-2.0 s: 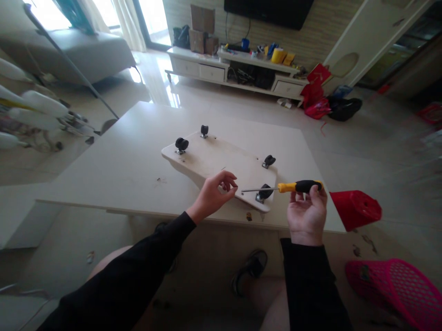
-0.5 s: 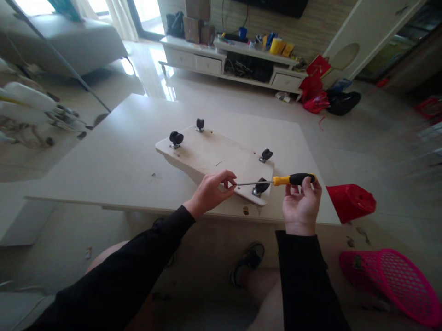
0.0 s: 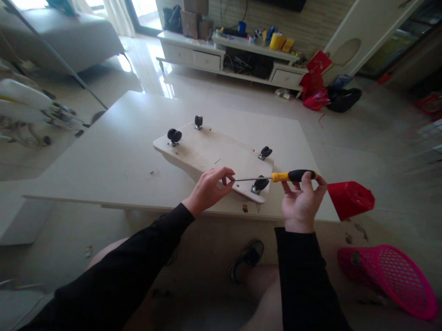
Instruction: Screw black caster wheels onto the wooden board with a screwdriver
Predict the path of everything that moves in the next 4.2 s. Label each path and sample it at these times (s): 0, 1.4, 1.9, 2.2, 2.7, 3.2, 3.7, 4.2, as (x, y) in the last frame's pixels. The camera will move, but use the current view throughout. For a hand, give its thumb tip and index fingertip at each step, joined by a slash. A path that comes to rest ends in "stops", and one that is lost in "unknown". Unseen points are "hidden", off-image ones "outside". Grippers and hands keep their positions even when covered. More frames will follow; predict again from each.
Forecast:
yellow and black screwdriver: (282, 177) (287, 170) (281, 167) (278, 164) (275, 164) (270, 164) stops
small metal screw: (233, 180) (253, 187) (253, 185) (252, 186) stops
left hand: (232, 182)/(233, 177) (235, 190)/(239, 190) (235, 196)/(239, 194) stops
right hand: (308, 171)/(315, 177) (304, 161)/(321, 151) (293, 158)/(310, 146) (287, 156)/(305, 141) (280, 154)/(299, 135) (273, 155)/(291, 135) (265, 155)/(288, 141) (273, 156)/(290, 139)

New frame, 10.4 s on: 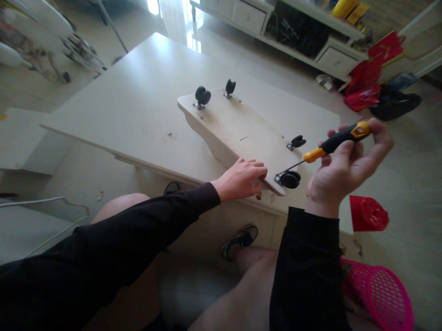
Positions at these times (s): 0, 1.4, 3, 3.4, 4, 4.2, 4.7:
yellow and black screwdriver: hidden (321, 154) hidden hidden (334, 179) (330, 178) (329, 185)
left hand: (258, 183)/(261, 183) (258, 184)/(261, 183) (198, 128)/(198, 130) (169, 135)/(169, 135) (176, 130)/(174, 132) (180, 130)/(179, 132) (188, 144)/(186, 145)

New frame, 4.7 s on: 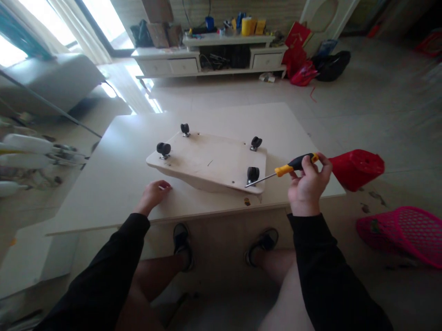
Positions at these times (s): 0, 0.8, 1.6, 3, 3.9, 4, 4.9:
yellow and black screwdriver: (287, 168) (274, 164) (266, 164) (262, 162) (289, 160) (286, 160) (277, 161)
small metal screw: (169, 188) (227, 182) (228, 181) (226, 184) (263, 182) stops
left hand: (170, 188)/(170, 189) (219, 184)/(213, 182) (225, 180)/(217, 178) (222, 184)/(221, 180) (226, 187)/(228, 186) (226, 187)/(228, 186) (224, 190)/(229, 187)
right hand: (304, 156)/(316, 155) (292, 152)/(302, 153) (283, 153)/(292, 155) (280, 151)/(287, 150) (308, 152)/(323, 130) (302, 153)/(316, 130) (291, 154)/(296, 133)

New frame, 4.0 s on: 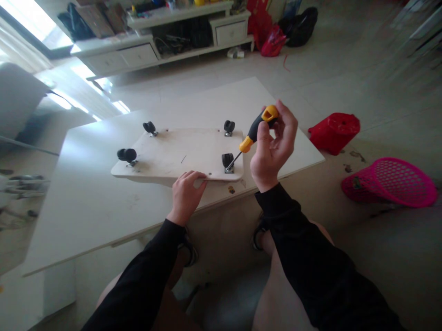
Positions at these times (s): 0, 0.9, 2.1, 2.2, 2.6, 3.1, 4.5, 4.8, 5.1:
yellow and black screwdriver: (250, 139) (240, 141) (232, 137) (233, 138) (230, 137) (222, 135) (226, 134) stops
left hand: (205, 180)/(206, 179) (203, 184)/(207, 180) (204, 184)/(208, 180) (204, 184)/(208, 181) (209, 178)/(210, 177) (226, 159)/(227, 160) (226, 161)/(229, 160) stops
right hand: (263, 127)/(274, 97) (250, 131)/(253, 105) (231, 129)/(238, 100) (229, 129)/(241, 99) (227, 128)/(231, 99) (225, 130)/(220, 98) (221, 131)/(230, 104) (221, 133)/(228, 103) (220, 132)/(226, 101)

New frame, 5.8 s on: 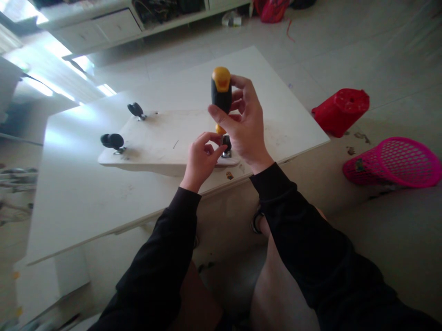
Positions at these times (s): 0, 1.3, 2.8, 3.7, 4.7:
right hand: (208, 108)/(217, 76) (214, 101)/(215, 72) (216, 94)/(222, 85) (198, 92)/(218, 84) (217, 84)/(208, 77)

